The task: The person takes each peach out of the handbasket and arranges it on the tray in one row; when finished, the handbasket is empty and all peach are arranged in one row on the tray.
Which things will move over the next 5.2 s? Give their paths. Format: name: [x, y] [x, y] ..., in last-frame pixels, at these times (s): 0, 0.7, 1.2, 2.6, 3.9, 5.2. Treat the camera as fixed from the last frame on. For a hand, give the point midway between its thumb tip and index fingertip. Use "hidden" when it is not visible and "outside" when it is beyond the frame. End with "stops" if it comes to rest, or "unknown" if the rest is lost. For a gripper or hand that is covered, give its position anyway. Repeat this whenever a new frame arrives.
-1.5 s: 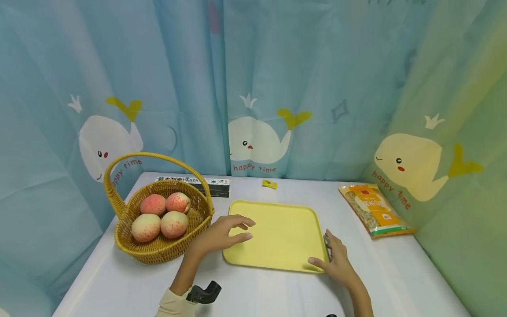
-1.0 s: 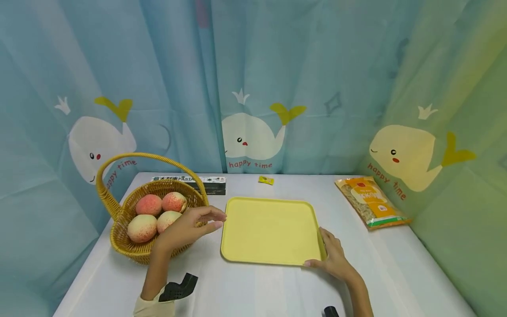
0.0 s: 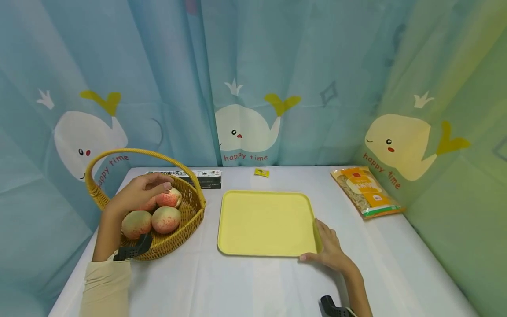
pink and cream peach: [169, 198] [169, 198] [170, 198] [170, 198] [169, 186] [183, 203]
left hand: [182, 184] [181, 187] [183, 192] [187, 197] [186, 184] [199, 202]

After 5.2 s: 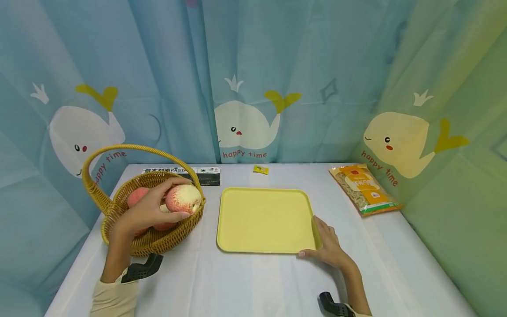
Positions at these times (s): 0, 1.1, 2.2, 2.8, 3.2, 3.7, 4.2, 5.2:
pink and cream peach: [183, 200] [242, 209] [271, 204] [286, 207] [294, 207] [295, 206] [300, 205] [302, 205]
left hand: [199, 199] [259, 209] [285, 204] [297, 209] [305, 208] [305, 206] [311, 205] [311, 206]

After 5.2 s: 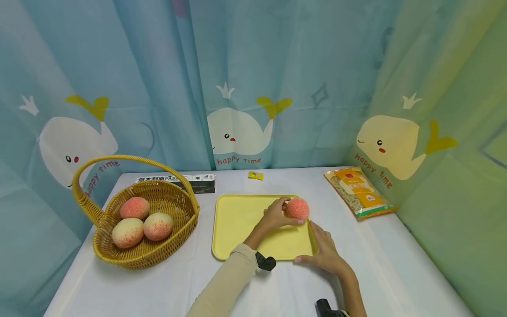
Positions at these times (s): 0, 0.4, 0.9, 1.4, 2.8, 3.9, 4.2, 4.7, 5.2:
left hand: [306, 210] [303, 211] [294, 215] [285, 224] [188, 203] [152, 197] [151, 201] [152, 203] [155, 203]

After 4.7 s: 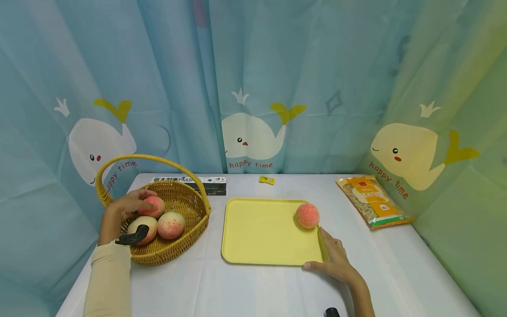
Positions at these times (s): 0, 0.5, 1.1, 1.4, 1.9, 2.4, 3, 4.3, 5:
pink and cream peach: [152, 208] [153, 208] [154, 208] [155, 207] [156, 206] [157, 200] [159, 193] [166, 199] [197, 214]
left hand: [166, 202] [168, 202] [169, 203] [171, 204] [172, 203] [172, 194] [172, 182] [180, 197] [211, 216]

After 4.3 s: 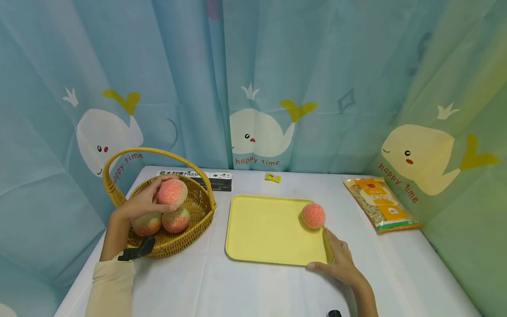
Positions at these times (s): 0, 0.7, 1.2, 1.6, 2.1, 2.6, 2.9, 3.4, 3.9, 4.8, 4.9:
pink and cream peach: [172, 194] [203, 211] [235, 217] [259, 222] [269, 222] [278, 213] [284, 213] [285, 212] [284, 213] [289, 213] [289, 213]
left hand: [185, 193] [216, 213] [250, 219] [273, 222] [281, 223] [291, 214] [297, 213] [297, 213] [297, 212] [302, 212] [302, 212]

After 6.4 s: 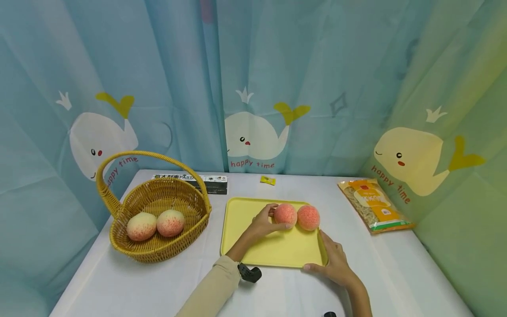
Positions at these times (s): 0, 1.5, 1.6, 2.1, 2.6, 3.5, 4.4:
left hand: [293, 215] [278, 230] [275, 232] [238, 233] [201, 208] [188, 216] [187, 220]

